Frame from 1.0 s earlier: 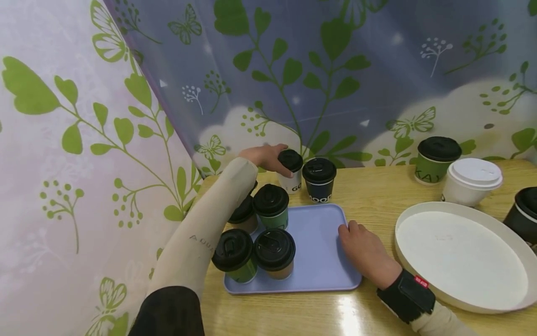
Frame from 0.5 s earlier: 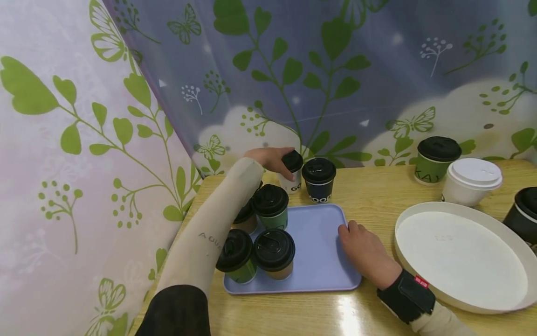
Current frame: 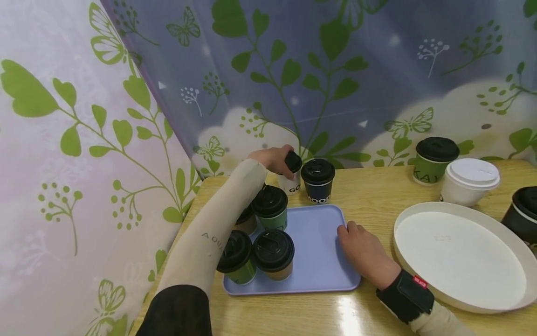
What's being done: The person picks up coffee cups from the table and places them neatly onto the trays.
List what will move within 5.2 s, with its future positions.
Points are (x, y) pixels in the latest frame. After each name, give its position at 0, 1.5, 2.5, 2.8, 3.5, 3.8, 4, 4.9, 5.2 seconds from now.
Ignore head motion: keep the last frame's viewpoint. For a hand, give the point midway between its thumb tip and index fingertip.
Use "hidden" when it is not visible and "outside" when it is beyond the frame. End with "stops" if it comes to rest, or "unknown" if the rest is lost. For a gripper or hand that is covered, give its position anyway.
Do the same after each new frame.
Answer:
white paper cup with black lid: (290, 173) (285, 160) (305, 155) (311, 162) (316, 179) (317, 186) (318, 193) (317, 201) (316, 200)
left hand: (293, 163) (288, 152) (307, 145) (313, 152) (320, 169) (322, 176) (325, 182) (325, 188) (324, 187)

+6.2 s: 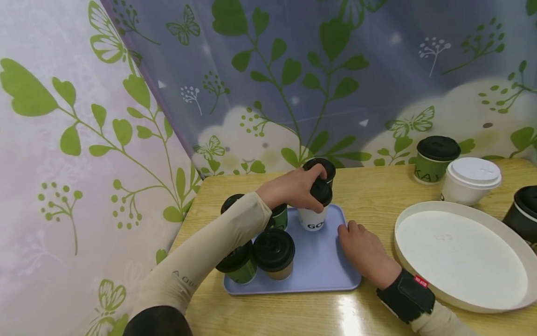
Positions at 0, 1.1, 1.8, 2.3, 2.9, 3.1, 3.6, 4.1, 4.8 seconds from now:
left hand: (322, 191) (326, 193) (327, 197) (326, 197) (325, 168) (325, 162) (333, 164) (331, 169) (328, 165)

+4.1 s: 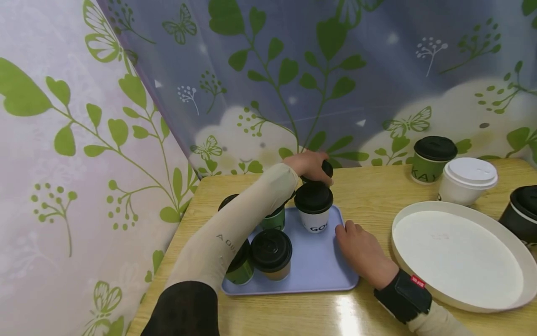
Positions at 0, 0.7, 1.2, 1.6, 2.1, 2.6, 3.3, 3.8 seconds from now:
black paper cup with black lid: (320, 175) (321, 174) (323, 157) (327, 152) (328, 160) (330, 182) (324, 204) (325, 217)
left hand: (329, 169) (326, 166) (325, 143) (328, 134) (327, 139) (331, 159) (328, 178) (327, 190)

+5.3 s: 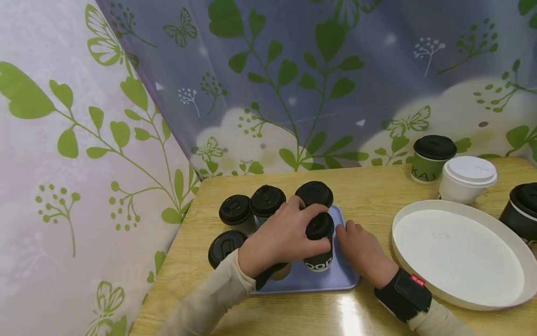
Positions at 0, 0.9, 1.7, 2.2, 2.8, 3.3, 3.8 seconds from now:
black paper cup with black lid: (318, 243) (321, 244) (321, 246) (321, 247) (320, 246) (322, 245) (297, 228)
left hand: (323, 221) (327, 227) (326, 230) (327, 232) (325, 230) (328, 225) (359, 220)
right hand: (340, 234) (340, 234) (341, 233) (340, 233) (341, 234) (343, 237) (372, 244)

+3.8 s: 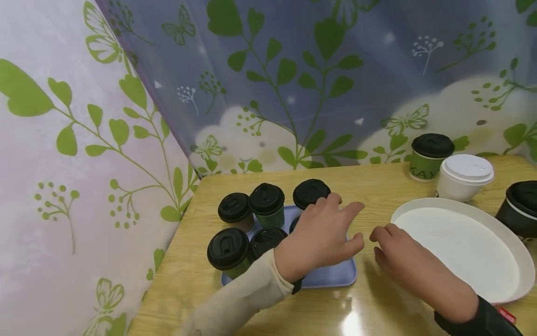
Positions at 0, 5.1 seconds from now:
left hand: (357, 217) (387, 229)
right hand: (370, 242) (491, 215)

